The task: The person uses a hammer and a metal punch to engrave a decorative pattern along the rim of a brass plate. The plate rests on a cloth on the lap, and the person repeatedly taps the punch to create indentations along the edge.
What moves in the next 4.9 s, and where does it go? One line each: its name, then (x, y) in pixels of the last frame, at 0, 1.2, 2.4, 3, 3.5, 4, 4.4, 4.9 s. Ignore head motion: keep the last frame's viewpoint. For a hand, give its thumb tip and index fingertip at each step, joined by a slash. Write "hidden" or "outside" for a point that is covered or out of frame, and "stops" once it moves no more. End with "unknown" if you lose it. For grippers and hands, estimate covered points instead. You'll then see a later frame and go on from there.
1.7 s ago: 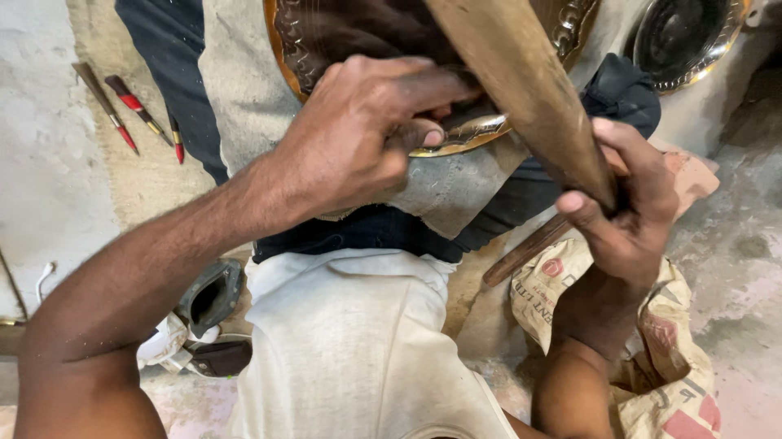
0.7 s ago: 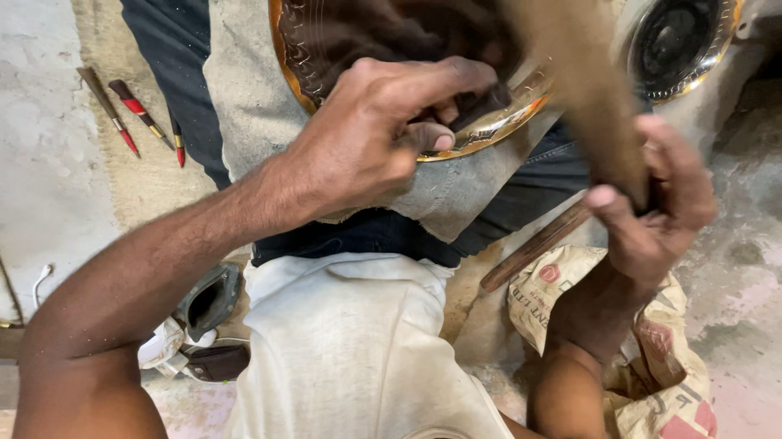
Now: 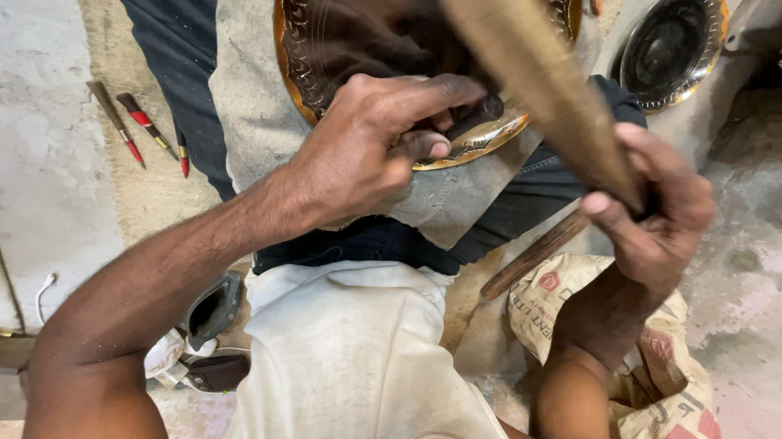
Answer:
wooden mallet stick: (550, 91) (598, 36) outside (522, 14) (506, 37) (606, 25) (497, 73) (536, 50)
small metal punch: (474, 116) (452, 118) (431, 106) (425, 105) (426, 101) (436, 107) (433, 108) (435, 101)
left hand: (446, 136)/(480, 91) (431, 140)/(460, 97) (399, 128)/(445, 86) (412, 138)/(443, 87) (403, 132)/(443, 74) (409, 134)/(449, 85) (398, 126)/(445, 86) (413, 129)/(447, 73)
right hand: (587, 188)/(642, 132) (553, 188)/(598, 127) (483, 109)/(515, 98) (465, 133)/(491, 111) (477, 155)/(512, 124) (514, 172)/(554, 119) (500, 181)/(536, 131) (516, 172)/(551, 121)

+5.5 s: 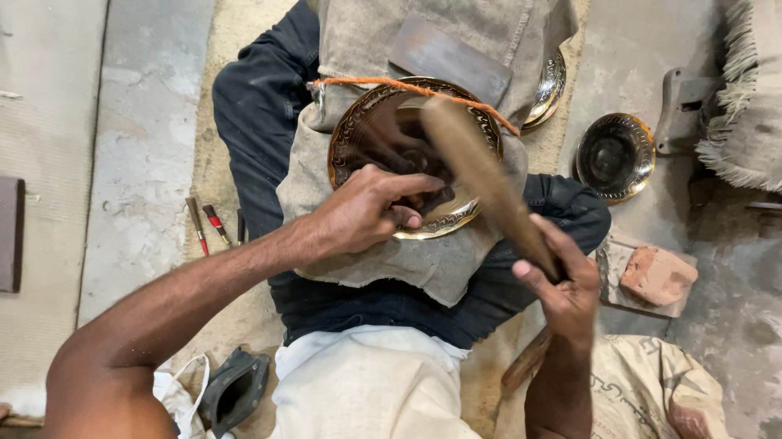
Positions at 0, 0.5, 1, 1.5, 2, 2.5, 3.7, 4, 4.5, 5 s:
wooden mallet stick: (491, 189) (535, 157) (484, 179) (464, 187) (530, 135) (475, 184) (537, 163) (582, 131) (500, 178) (491, 178)
right hand: (516, 260)/(543, 219) (509, 259)/(534, 216) (499, 259)/(526, 217) (505, 259)/(527, 209) (516, 250)/(545, 200) (512, 256)/(539, 202) (526, 257)/(550, 219) (542, 253)/(576, 200) (524, 257)/(545, 207) (525, 259)/(553, 208)

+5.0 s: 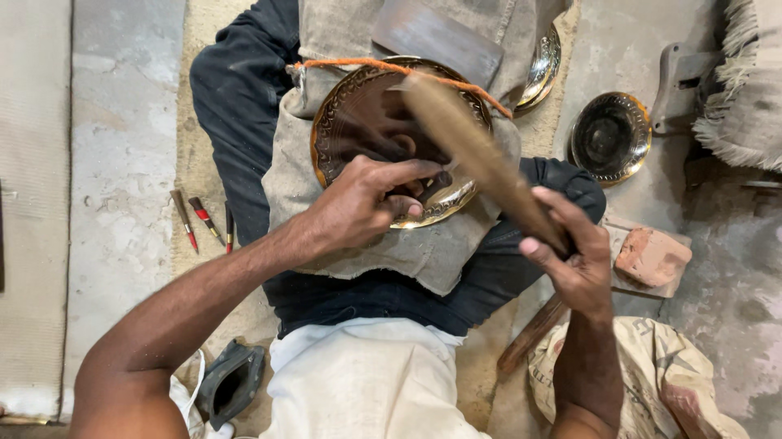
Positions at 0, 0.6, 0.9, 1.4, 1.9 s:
wooden mallet stick: (485, 162) (473, 173) (489, 162) (535, 114) (548, 112)
right hand: (520, 244)/(548, 191) (520, 247)/(539, 195) (525, 246)/(548, 194) (535, 213)/(556, 157) (528, 224)/(559, 171)

